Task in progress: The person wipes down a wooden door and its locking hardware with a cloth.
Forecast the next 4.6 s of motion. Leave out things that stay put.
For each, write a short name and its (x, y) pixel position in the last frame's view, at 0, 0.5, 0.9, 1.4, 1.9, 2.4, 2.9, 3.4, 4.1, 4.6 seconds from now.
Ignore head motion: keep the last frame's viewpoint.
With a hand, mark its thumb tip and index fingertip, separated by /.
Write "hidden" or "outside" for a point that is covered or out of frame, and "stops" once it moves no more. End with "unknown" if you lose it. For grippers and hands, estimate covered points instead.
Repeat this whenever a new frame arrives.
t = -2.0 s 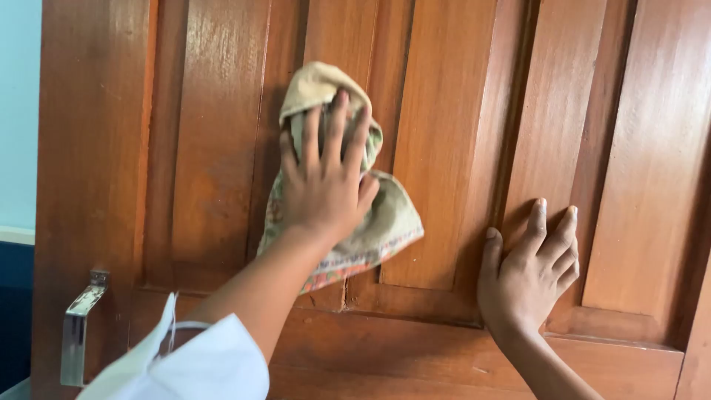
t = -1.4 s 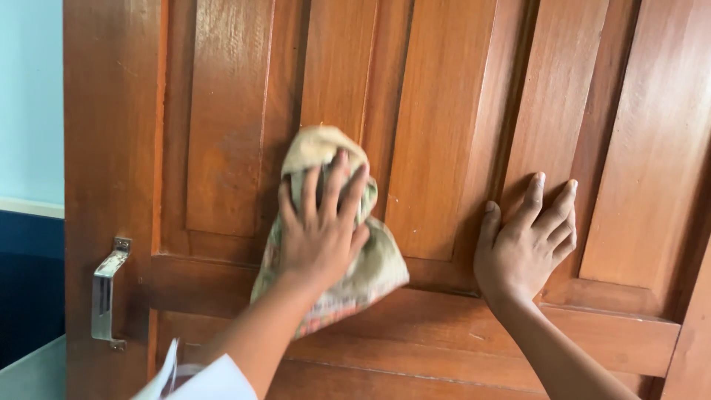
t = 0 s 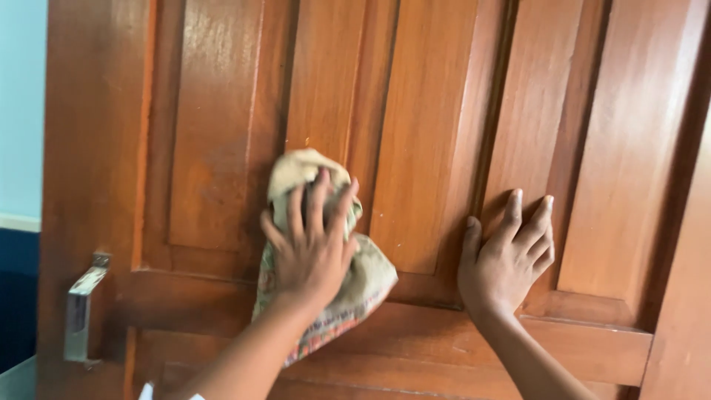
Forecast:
beige floral cloth: (322, 253) (322, 239) (311, 230) (315, 225) (309, 213) (307, 247) (310, 227) (315, 227) (315, 221) (317, 233)
left hand: (357, 244)/(355, 191) (360, 225)/(341, 170) (356, 217)/(348, 163) (358, 216)/(350, 164) (352, 207)/(352, 151) (345, 237)/(345, 184) (346, 219)/(346, 167) (347, 216)/(349, 163) (355, 215)/(353, 160) (341, 207)/(351, 164)
right hand: (473, 221)/(520, 193) (468, 224)/(514, 196) (469, 225)/(515, 197) (465, 225)/(512, 196) (466, 230)/(514, 199) (465, 230)/(512, 199) (465, 229)/(513, 199) (468, 229)/(516, 199) (474, 231)/(520, 200) (466, 240)/(514, 202)

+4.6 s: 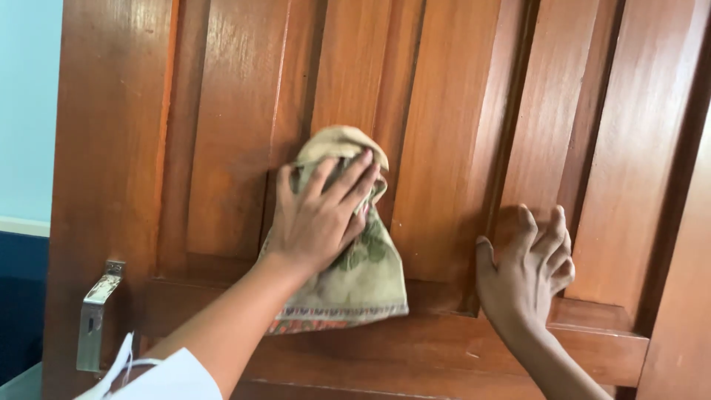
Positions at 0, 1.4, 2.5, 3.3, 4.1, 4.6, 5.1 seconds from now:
beige floral cloth: (339, 236) (269, 138) (295, 157) (261, 162) (165, 367) outside outside
left hand: (362, 210)/(374, 167) (154, 121)/(113, 56) (156, 146)/(154, 94) (136, 136)/(146, 98) (149, 144)/(149, 145) (52, 271)/(52, 242) (2, 395)/(12, 398)
right hand: (482, 243)/(529, 208) (205, 143)/(209, 113) (240, 135)/(271, 92) (207, 137)/(231, 91) (203, 307)/(225, 288) outside outside

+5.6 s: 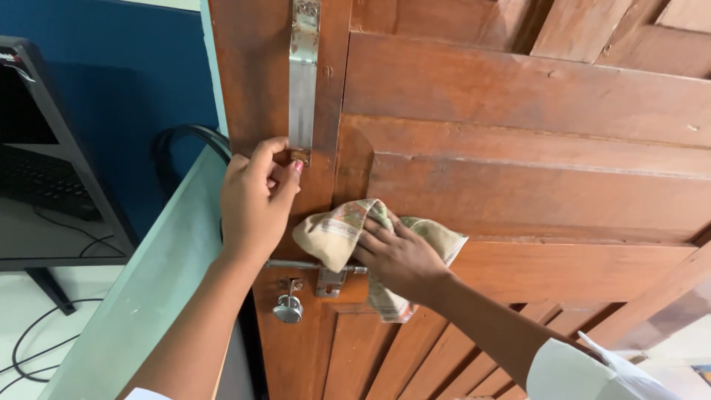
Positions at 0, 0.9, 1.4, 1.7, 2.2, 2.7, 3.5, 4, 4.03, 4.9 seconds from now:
beige floral cloth: (375, 247) (358, 278) (376, 279) (377, 280) (393, 327) (354, 330) (372, 356) (365, 318) stops
metal sliding bolt with hasp: (329, 272) (329, 272) (329, 272) (329, 272) (330, 268) (339, 261) (343, 260) (346, 252) (347, 252) (354, 253)
left hand: (295, 166)/(287, 147) (311, 283)/(307, 269) (306, 269)/(310, 256) (326, 285)/(317, 281) (338, 271)/(319, 284) (341, 258)/(334, 281) (339, 244)/(338, 257) (346, 244)/(336, 266) (347, 244)/(335, 267) (351, 246)/(342, 262)
right hand: (372, 267)/(348, 243) (348, 299)/(330, 277) (386, 304)/(363, 271) (391, 295)/(371, 259) (420, 307)/(410, 301) (343, 325)/(339, 289) (368, 321)/(360, 314) (357, 295)/(353, 285) (357, 296)/(351, 288) (370, 307)/(369, 299)

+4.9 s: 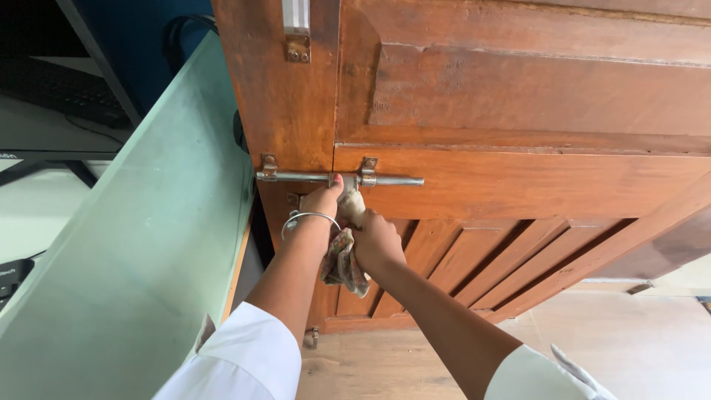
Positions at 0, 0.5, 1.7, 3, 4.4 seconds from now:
beige floral cloth: (348, 242) (424, 212) (298, 167) (314, 181) (337, 189)
metal sliding bolt with hasp: (344, 182) (341, 187) (324, 178) (335, 186) (332, 193)
left hand: (340, 175)/(334, 191) (340, 183)/(332, 202) (320, 186)/(318, 194) (340, 204)/(337, 202) (338, 206)/(326, 204)
right hand: (355, 232)/(355, 225) (428, 195)/(444, 177) (293, 181)/(259, 160) (334, 197)/(297, 184) (363, 201)/(323, 177)

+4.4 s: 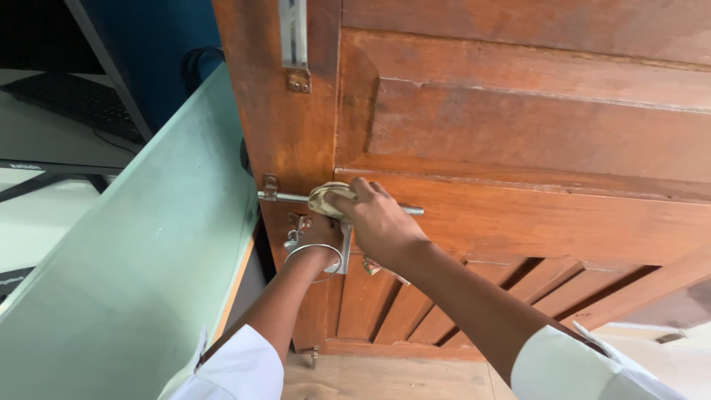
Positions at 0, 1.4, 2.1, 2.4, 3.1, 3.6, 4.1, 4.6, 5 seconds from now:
beige floral cloth: (339, 208) (416, 233) (424, 240) (387, 240) (492, 266) (400, 206) (354, 191) (434, 206) (377, 231)
metal sliding bolt with hasp: (339, 211) (336, 224) (331, 224) (333, 228) (346, 229) (353, 232) (361, 237) (356, 234) (367, 222)
left hand: (344, 223)/(333, 221) (324, 219)/(318, 229) (326, 217)/(318, 228) (331, 217)/(321, 227) (344, 218)/(335, 232) (346, 220)/(335, 231) (363, 236)/(348, 237) (352, 223)/(343, 236) (343, 213)/(318, 214)
right hand: (362, 221)/(327, 196) (427, 243)/(394, 215) (433, 245)/(403, 222) (396, 241)/(379, 209) (500, 243)/(520, 228) (399, 225)/(384, 189) (363, 224)/(334, 190) (432, 224)/(413, 194) (379, 207)/(386, 182)

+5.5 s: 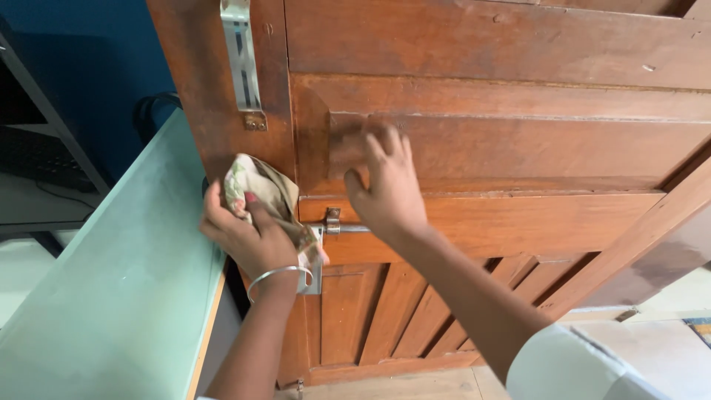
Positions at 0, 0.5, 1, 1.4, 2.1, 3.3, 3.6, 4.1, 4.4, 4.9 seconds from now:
beige floral cloth: (267, 202) (301, 208) (267, 188) (254, 170) (315, 118) (348, 187) (420, 180) (464, 172) (442, 165) (423, 137)
left hand: (253, 197)/(218, 180) (303, 207)/(280, 187) (272, 185)/(242, 170) (254, 169)/(226, 158) (315, 139)/(309, 105) (330, 157)/(327, 169) (402, 162)/(389, 152) (422, 184)/(403, 139) (451, 173)/(416, 166) (415, 149)/(396, 139)
right hand: (356, 175)/(362, 136) (361, 190)/(344, 110) (357, 188)/(331, 113) (349, 186)/(330, 114) (351, 186)/(336, 119) (342, 206)/(357, 161) (429, 196)/(442, 167) (456, 188)/(487, 172) (448, 179)/(449, 168) (502, 115)/(502, 108)

